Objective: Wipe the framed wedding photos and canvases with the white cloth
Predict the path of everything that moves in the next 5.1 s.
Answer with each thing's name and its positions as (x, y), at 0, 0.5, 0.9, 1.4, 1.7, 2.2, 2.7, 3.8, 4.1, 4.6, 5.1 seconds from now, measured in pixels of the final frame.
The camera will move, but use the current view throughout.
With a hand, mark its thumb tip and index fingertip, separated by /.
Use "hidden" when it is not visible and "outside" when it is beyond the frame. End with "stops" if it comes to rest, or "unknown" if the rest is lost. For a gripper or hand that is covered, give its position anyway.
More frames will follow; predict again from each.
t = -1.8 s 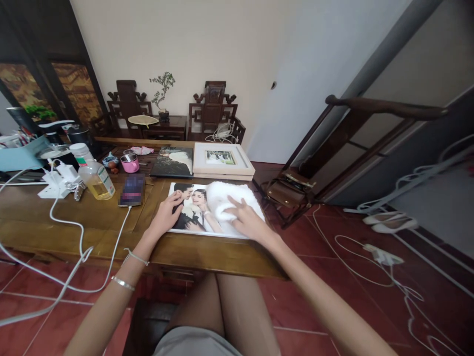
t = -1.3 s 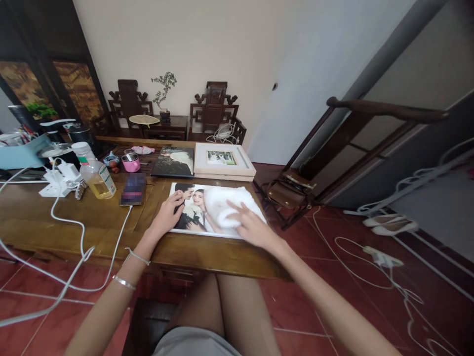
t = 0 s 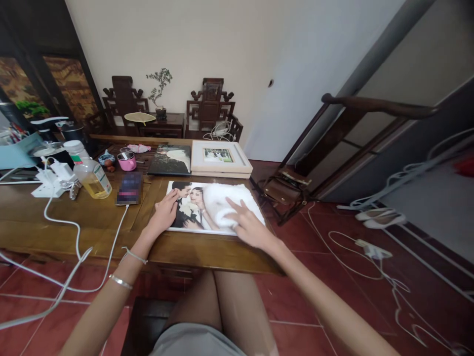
white cloth: (233, 205) (227, 195) (231, 212) (227, 191) (228, 196) (227, 201) (232, 223) (220, 219) (214, 189) (225, 225) (186, 184)
right hand: (239, 227)/(220, 221) (233, 212)/(216, 207) (240, 238)/(219, 232) (231, 208)/(216, 202) (233, 213)/(218, 207) (232, 223)/(214, 216) (237, 250)/(221, 247) (227, 245)/(210, 243) (203, 201)/(196, 195) (233, 252)/(219, 251) (178, 189)/(172, 186)

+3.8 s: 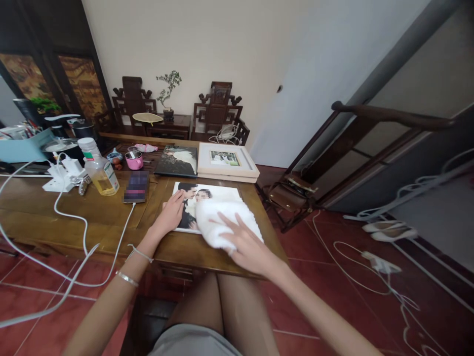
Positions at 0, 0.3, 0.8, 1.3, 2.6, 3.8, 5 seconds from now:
white cloth: (226, 222) (221, 191) (232, 227) (193, 185) (229, 190) (236, 231) (218, 187)
right hand: (233, 248)/(216, 245) (210, 203)/(202, 196) (239, 255)/(224, 254) (185, 190)/(178, 187) (225, 196)/(218, 193) (244, 259)/(227, 256) (210, 198)/(203, 192)

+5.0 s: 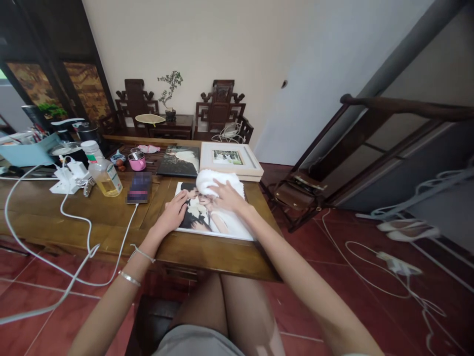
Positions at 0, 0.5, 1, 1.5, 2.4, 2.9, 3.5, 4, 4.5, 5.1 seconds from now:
white cloth: (220, 187) (218, 233) (216, 189) (246, 203) (241, 201) (221, 196) (203, 197) (308, 170) (326, 187) (248, 210)
white wedding photo board with yellow stand: (213, 210) (213, 210) (213, 210) (213, 210) (213, 210) (210, 209) (218, 205) (245, 185) (212, 204) (211, 209)
left hand: (186, 205)/(192, 195) (186, 205)/(191, 194) (185, 204)/(191, 194) (185, 205)/(191, 195) (186, 205)/(192, 196) (179, 200)/(179, 189) (158, 164)/(163, 156) (195, 200)/(197, 200) (175, 193)/(180, 198) (183, 193)/(183, 201)
right hand: (212, 198)/(205, 192) (229, 263)/(210, 260) (209, 202)/(201, 198) (240, 215)/(232, 212) (229, 209)/(222, 204) (213, 206)/(206, 202) (195, 233)/(186, 213) (277, 177)/(290, 170) (307, 202)/(320, 199) (254, 232)/(233, 224)

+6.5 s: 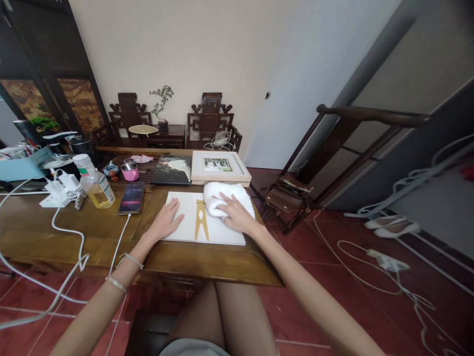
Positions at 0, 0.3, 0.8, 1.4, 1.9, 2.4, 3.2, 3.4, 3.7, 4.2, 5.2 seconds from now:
white cloth: (227, 200) (235, 233) (224, 198) (227, 204) (238, 237) (214, 202) (206, 218) (209, 230) (208, 206) (206, 219) (193, 193)
right hand: (227, 218)/(213, 211) (246, 261)/(229, 261) (220, 212)/(212, 206) (229, 222)/(213, 214) (255, 262)/(223, 256) (211, 219)/(196, 210) (203, 236)/(189, 231) (211, 256)/(193, 253) (201, 223)/(188, 215) (207, 239)/(191, 234) (185, 203)/(176, 201)

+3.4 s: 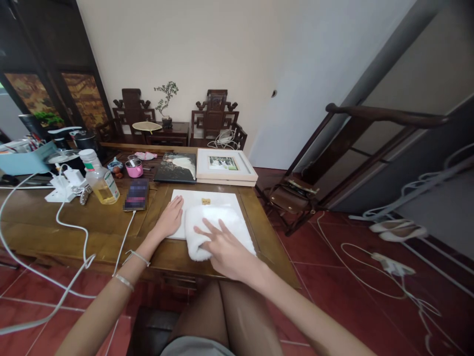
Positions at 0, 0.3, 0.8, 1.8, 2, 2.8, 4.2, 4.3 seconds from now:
white cloth: (216, 229) (214, 205) (212, 217) (199, 191) (206, 195) (239, 212) (247, 235) (243, 232)
right hand: (217, 255)/(199, 252) (207, 221)/(194, 213) (213, 238)/(196, 232) (190, 201)/(181, 199) unknown

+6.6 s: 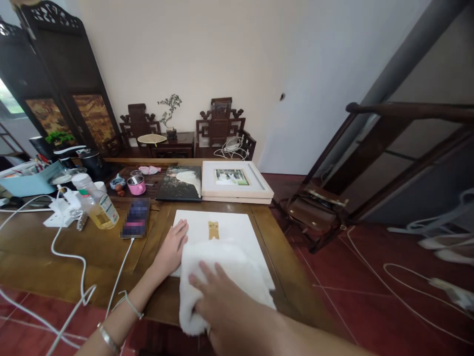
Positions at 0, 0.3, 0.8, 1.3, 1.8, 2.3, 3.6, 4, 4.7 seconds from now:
white cloth: (222, 280) (218, 221) (221, 243) (202, 260) (199, 211) (245, 218) (251, 235) (262, 259) (250, 234)
left hand: (186, 236)/(191, 225) (187, 236)/(193, 224) (187, 235)/(193, 225) (166, 218)/(177, 212) (188, 237)/(193, 227) (190, 237)/(193, 225) (192, 231)/(194, 219) stops
right hand: (206, 320)/(194, 308) (217, 245)/(202, 241) (213, 271)/(202, 268) (198, 295)/(185, 291) (191, 218)/(181, 219) (248, 238)/(230, 235) (263, 264)/(242, 262) (268, 290)/(249, 290) (256, 263)/(239, 261)

